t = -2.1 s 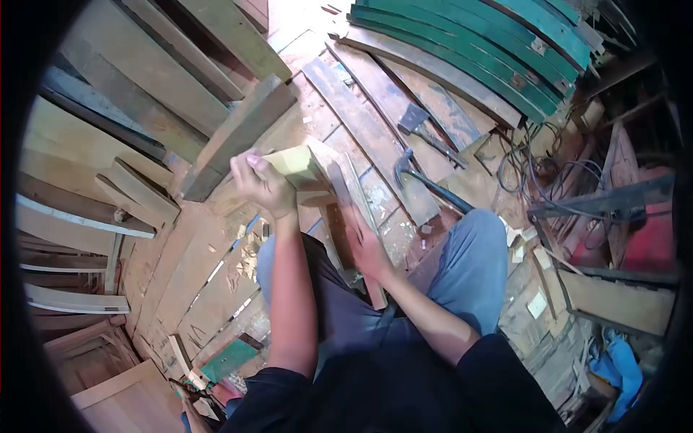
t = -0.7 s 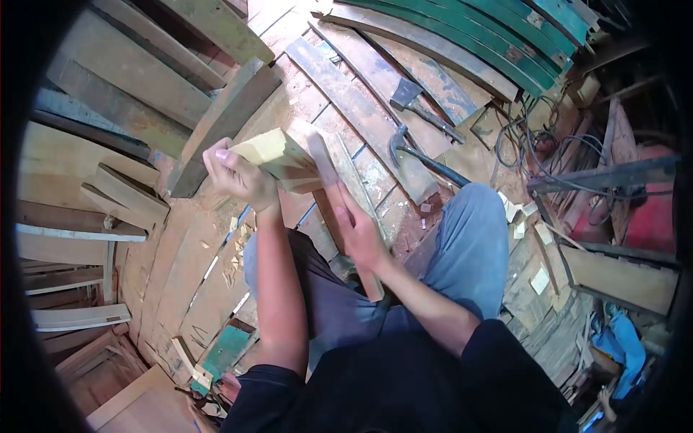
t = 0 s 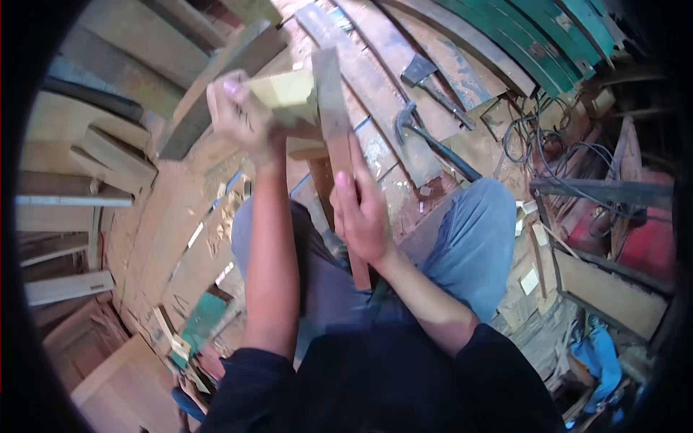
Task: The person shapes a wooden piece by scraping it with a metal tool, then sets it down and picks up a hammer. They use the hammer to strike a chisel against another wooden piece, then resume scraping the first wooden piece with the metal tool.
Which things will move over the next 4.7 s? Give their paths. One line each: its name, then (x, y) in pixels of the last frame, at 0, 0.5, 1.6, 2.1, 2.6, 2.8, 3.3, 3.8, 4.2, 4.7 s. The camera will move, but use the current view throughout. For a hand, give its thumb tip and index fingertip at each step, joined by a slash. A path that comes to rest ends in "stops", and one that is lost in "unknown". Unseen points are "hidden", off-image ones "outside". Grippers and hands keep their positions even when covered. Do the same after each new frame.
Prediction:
pale curved wooden plank: (288, 106) (279, 110) (291, 120) (284, 99) hidden hidden hidden (249, 134) (241, 124) (272, 112)
long wooden sanding stick with grey tip: (342, 168) (347, 190) (338, 198) (368, 163) (526, 180) (511, 175) (473, 164) (435, 154) (443, 162) (443, 162)
left hand: (227, 83)/(246, 89) (213, 88)/(233, 89) (212, 99)/(231, 98) (217, 60)/(231, 65) (212, 93)/(218, 97) (216, 105)/(222, 108) (213, 110)/(216, 113) (176, 73)/(178, 74) (188, 72)/(191, 70) (238, 40)/(239, 35)
right hand: (340, 175)/(352, 136) (337, 182)/(350, 152) (338, 186)/(347, 154) (371, 138)/(368, 126) (512, 145)/(511, 134) (460, 151)/(467, 134) (445, 165)/(446, 149) (451, 178)/(458, 160) (470, 355)/(478, 356) (420, 343)/(449, 360)

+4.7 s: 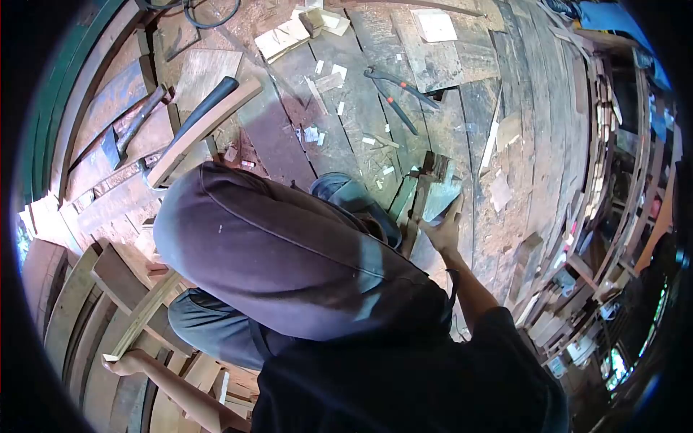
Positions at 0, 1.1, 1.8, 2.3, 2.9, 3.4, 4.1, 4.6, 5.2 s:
pale curved wooden plank: (143, 314) (152, 308) (151, 310) (171, 351) (180, 377) (181, 365) (167, 355) (171, 354) (172, 349)
long wooden sanding stick with grey tip: (204, 128) (204, 128) (204, 128) (204, 128) (204, 128) (192, 135) (158, 276) (202, 235) (199, 238)
small blue-green wooden seat block: (437, 197) hidden hidden hidden (380, 242) stops
left hand: (105, 353)/(103, 347) (107, 356)/(105, 349) (117, 371)/(110, 362) (166, 371)/(145, 374) (188, 396)/(164, 398) (192, 386)/(171, 385) (163, 373)/(143, 368) (167, 372)/(146, 364) (168, 373)/(149, 368)
right hand: (416, 221)/(464, 196) (285, 234)/(276, 186) (302, 221)/(294, 200) (326, 155)/(305, 133) (207, 215)/(173, 174) (187, 154)/(176, 134) (141, 287)/(129, 270) (171, 256)/(144, 247) (197, 313)/(167, 300)

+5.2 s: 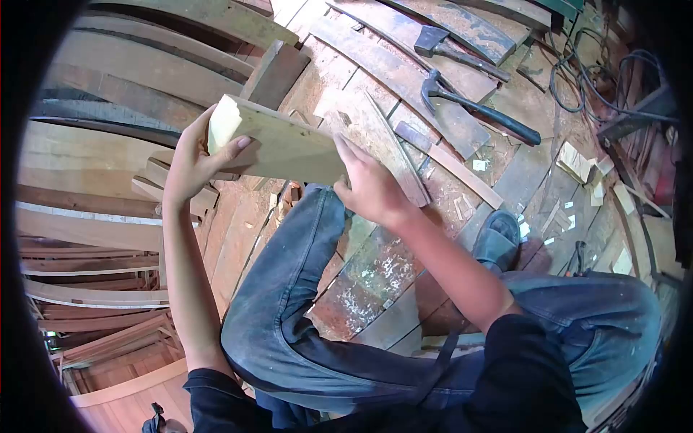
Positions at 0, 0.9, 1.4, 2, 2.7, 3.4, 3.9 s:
pale curved wooden plank: (284, 145) (293, 148) (292, 150) (297, 147) (316, 148) (321, 155) (290, 163)
long wooden sanding stick with grey tip: (450, 162) (452, 167) (387, 126) (365, 160) (385, 149) (396, 168) (377, 172)
left hand: (246, 140)/(236, 109) (249, 137)/(239, 107) (245, 144)/(236, 110) (268, 142)/(256, 113) (306, 147)/(287, 117) (304, 152)/(283, 99) (277, 180)/(248, 150)
right hand: (339, 176)/(341, 132) (438, 155)/(437, 144) (382, 118)/(377, 95) (358, 117)/(351, 96) (351, 111)/(358, 101) (367, 121)/(375, 122) (339, 127)/(348, 136)

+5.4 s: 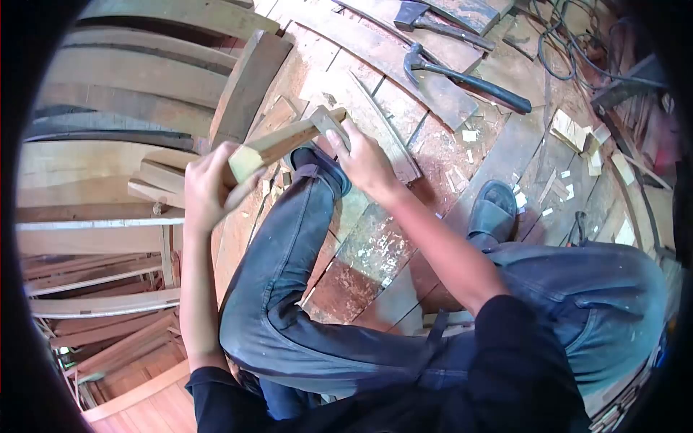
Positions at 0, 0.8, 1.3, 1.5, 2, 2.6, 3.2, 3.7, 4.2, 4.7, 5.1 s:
pale curved wooden plank: (284, 141) (273, 146) (265, 149) (268, 151) (287, 153) (277, 148) (279, 151) (273, 153) (275, 151) (293, 167) (294, 167)
long wooden sanding stick with grey tip: (357, 157) (357, 163) (320, 165) (336, 150) (348, 153) (319, 174) (345, 159) (313, 171) (339, 168) (360, 161) (355, 169)
left hand: (260, 169)/(239, 150) (265, 167)/(241, 147) (254, 167)/(229, 139) (255, 177)/(236, 160) (272, 181)/(255, 157) (261, 177)/(242, 159) (260, 175)/(242, 147) (260, 178)/(240, 143) (263, 179)/(245, 162) (289, 205)/(270, 182) (280, 205)/(264, 181)
right hand: (328, 128)/(336, 127) (328, 135)/(337, 127) (276, 146)/(294, 145) (303, 128)/(317, 121) (313, 130)/(324, 126) (269, 149)/(281, 132) (311, 129)/(324, 125) (272, 138)/(286, 128) (307, 141)/(318, 138) (334, 136)/(342, 134) (314, 147)/(326, 144)

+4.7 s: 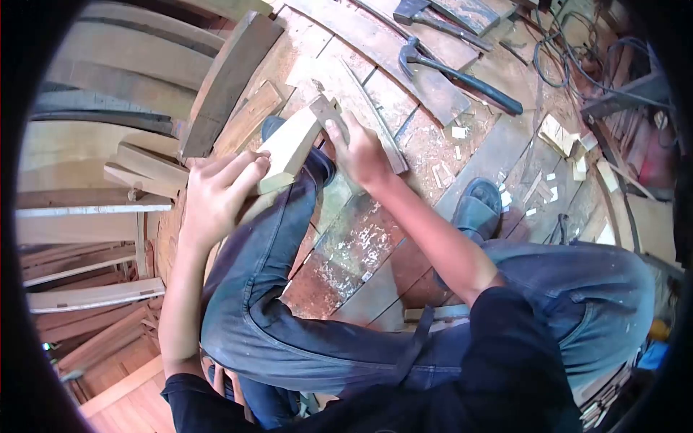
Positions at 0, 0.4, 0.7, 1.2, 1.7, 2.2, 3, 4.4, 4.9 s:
pale curved wooden plank: (286, 149) (285, 150) (276, 152) (284, 153) (276, 146) (267, 147) (263, 149) (262, 149) (254, 146)
long wooden sanding stick with grey tip: (352, 149) (349, 157) (332, 165) (347, 158) (330, 181) (326, 181) (319, 178) (314, 168) (295, 170)
left hand: (278, 191)/(260, 165) (268, 190)/(252, 164) (267, 190)/(251, 167) (272, 198)/(257, 170) (258, 178)/(242, 154) (256, 176)/(241, 150) (250, 177)/(233, 154) (261, 178)/(245, 147) (246, 174)/(231, 151)
right hand: (328, 121)/(334, 120) (307, 130)/(318, 129) (304, 137)/(312, 130) (314, 127)/(325, 127) (289, 150)/(298, 136) (279, 148)/(288, 126) (273, 153)/(286, 135) (293, 135)/(296, 123) (274, 139)/(281, 122)

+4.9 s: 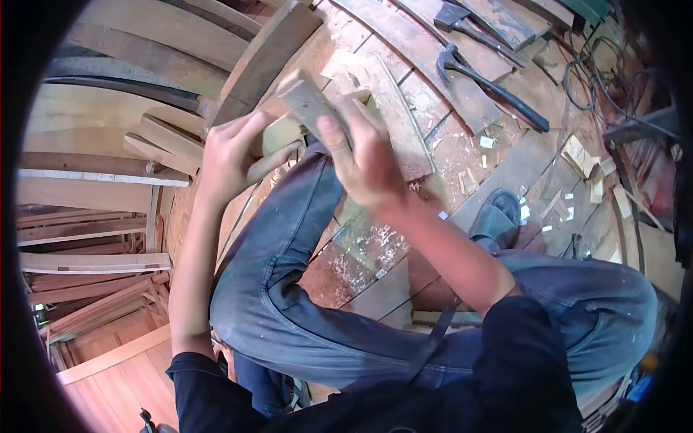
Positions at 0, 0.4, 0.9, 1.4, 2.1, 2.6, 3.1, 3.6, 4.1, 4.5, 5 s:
pale curved wooden plank: (298, 126) (302, 124) (307, 128) (318, 128) (320, 115) (316, 109) (303, 106) (307, 114) (313, 111) (304, 111) (283, 104)
long wooden sanding stick with grey tip: (352, 149) (354, 148) (375, 142) (390, 136) (438, 166) (438, 166) (438, 166) (438, 166) (438, 166) (438, 166) (430, 164)
left hand: (286, 152)/(274, 127) (292, 153)/(277, 126) (288, 152)/(277, 126) (298, 156)/(286, 128) (300, 142)/(286, 112) (287, 131)/(267, 108) (256, 127)/(234, 104) (261, 133)/(236, 104) (263, 134)/(238, 100) (254, 131)/(229, 99) (224, 111)/(208, 91)
right hand: (326, 120)/(330, 106) (317, 119)/(323, 103) (346, 108)/(353, 105) (347, 106)/(359, 97) (348, 130)/(363, 91) (303, 161)/(318, 85) (371, 132)/(385, 95) (325, 141)/(336, 83) (377, 127)/(392, 96) (335, 138)/(337, 85) (382, 164)/(390, 138)

